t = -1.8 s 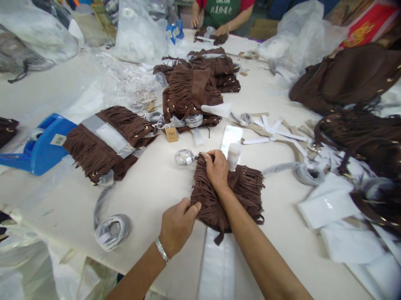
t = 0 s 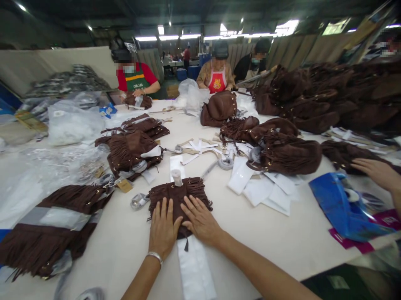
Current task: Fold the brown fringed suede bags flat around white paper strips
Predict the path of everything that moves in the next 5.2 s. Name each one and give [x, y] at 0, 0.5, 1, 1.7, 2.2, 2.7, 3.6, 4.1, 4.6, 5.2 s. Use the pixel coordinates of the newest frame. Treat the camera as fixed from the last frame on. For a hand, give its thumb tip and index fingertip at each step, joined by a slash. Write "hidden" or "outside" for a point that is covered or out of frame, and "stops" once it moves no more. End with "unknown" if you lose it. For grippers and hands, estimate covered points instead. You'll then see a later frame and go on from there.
brown fringed suede bag: [179, 206] [182, 204] [184, 202] [180, 205] [180, 208] [179, 207] [179, 213] stops
left hand: [180, 217]/[173, 201] [200, 216]/[202, 202] [193, 209]/[198, 204] [187, 212]/[189, 212] [187, 210]/[189, 209] [186, 212]/[188, 209] [193, 229]/[196, 210] [194, 231]/[198, 209] [197, 235]/[199, 203] [198, 231]/[195, 198]
right hand: [184, 224]/[181, 205] [211, 213]/[209, 204] [220, 210]/[218, 207] [207, 212]/[205, 208] [203, 210]/[202, 212] [202, 216]/[208, 210] [213, 225]/[209, 223] [211, 205]/[205, 200] [196, 177]/[198, 180] [192, 176]/[197, 177]

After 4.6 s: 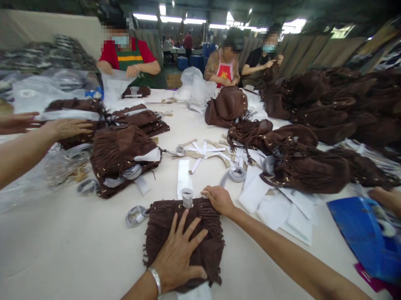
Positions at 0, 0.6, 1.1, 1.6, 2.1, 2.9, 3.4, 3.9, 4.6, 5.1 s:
brown fringed suede bag: [185, 242] [184, 246] [185, 241] [185, 231] [188, 233] [193, 233] [191, 230] [192, 226] [193, 224] [193, 230]
left hand: [206, 281]/[208, 232] [207, 274]/[204, 225] [170, 206]/[170, 196] [176, 210]/[171, 209] [173, 210]/[171, 210] [187, 210]/[190, 197] [188, 213]/[195, 208] [186, 220]/[195, 216] [193, 213]/[192, 197] [191, 216]/[195, 214]
right hand: [203, 192]/[204, 195] [198, 191]/[202, 191] [198, 187]/[197, 192] [198, 188]/[199, 193] [200, 189]/[195, 185] [196, 200]/[193, 197] [194, 204]/[193, 204] [195, 203]/[193, 203] [200, 200]/[199, 203] [208, 210]/[200, 211]

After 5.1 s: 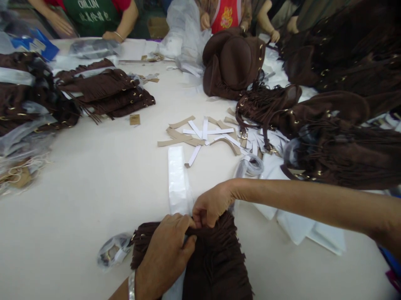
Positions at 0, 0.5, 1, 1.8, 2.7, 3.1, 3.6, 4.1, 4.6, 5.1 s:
brown fringed suede bag: [193, 265] [191, 271] [189, 267] [189, 273] [181, 295] [181, 283] [174, 279] [179, 274] [174, 270] [173, 268]
left hand: [190, 236]/[195, 231] [193, 239]/[198, 237] [191, 235]/[193, 235] [192, 233]/[193, 235] [167, 243]/[172, 227] [144, 254]/[160, 242] [146, 249]/[147, 252] [147, 246]/[154, 245] [134, 249]/[141, 237] [123, 253]/[139, 249]
right hand: [214, 230]/[203, 229] [206, 224]/[202, 226] [226, 226]/[211, 216] [225, 238]/[219, 237] [198, 222]/[190, 219] [178, 234]/[178, 234] [173, 234]/[177, 236] [178, 232]/[177, 236] [179, 231]/[178, 236] [162, 240]/[153, 253]

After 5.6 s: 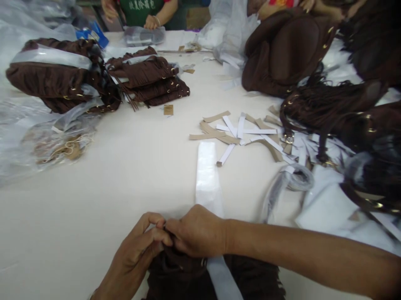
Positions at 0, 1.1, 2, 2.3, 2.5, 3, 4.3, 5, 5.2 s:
brown fringed suede bag: [213, 281] [218, 281] [219, 266] [219, 260] [219, 265] outside outside outside outside
left hand: [165, 240]/[171, 247] [159, 251]/[169, 255] [174, 243]/[179, 245] [174, 239]/[181, 238] [177, 239]/[179, 238] [207, 269]/[213, 253] outside outside outside
right hand: [175, 242]/[169, 227] [203, 241]/[201, 238] [267, 255]/[265, 260] [259, 248]/[260, 254] [257, 249]/[254, 245] [263, 262]/[249, 239] outside outside outside

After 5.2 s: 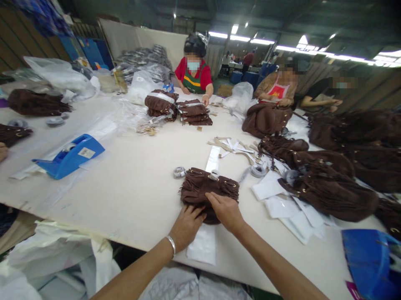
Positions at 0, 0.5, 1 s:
left hand: [201, 220]/[208, 214] [196, 213]/[199, 215] [198, 209]/[195, 213]
right hand: [214, 202]/[207, 194] [213, 217]/[204, 206] [212, 221]/[202, 207]

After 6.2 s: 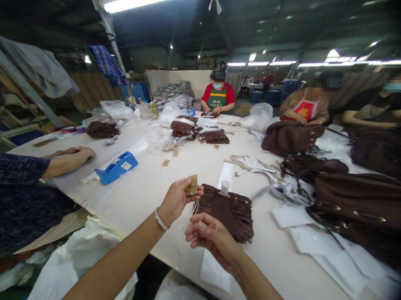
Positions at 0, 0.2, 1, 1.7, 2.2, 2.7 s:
brown hang tag with string: [192, 186] [193, 189] [199, 206] [210, 245] [211, 248] [230, 251]
left hand: [192, 180]/[197, 183] [192, 184]/[197, 186] [197, 198]/[198, 198] [210, 242]/[211, 234] [207, 234]/[211, 231] [211, 231]/[213, 237]
right hand: [201, 226]/[193, 222] [195, 233]/[193, 226] [209, 223]/[198, 225] [220, 222]/[207, 211] [222, 220]/[207, 211] [229, 234]/[221, 237]

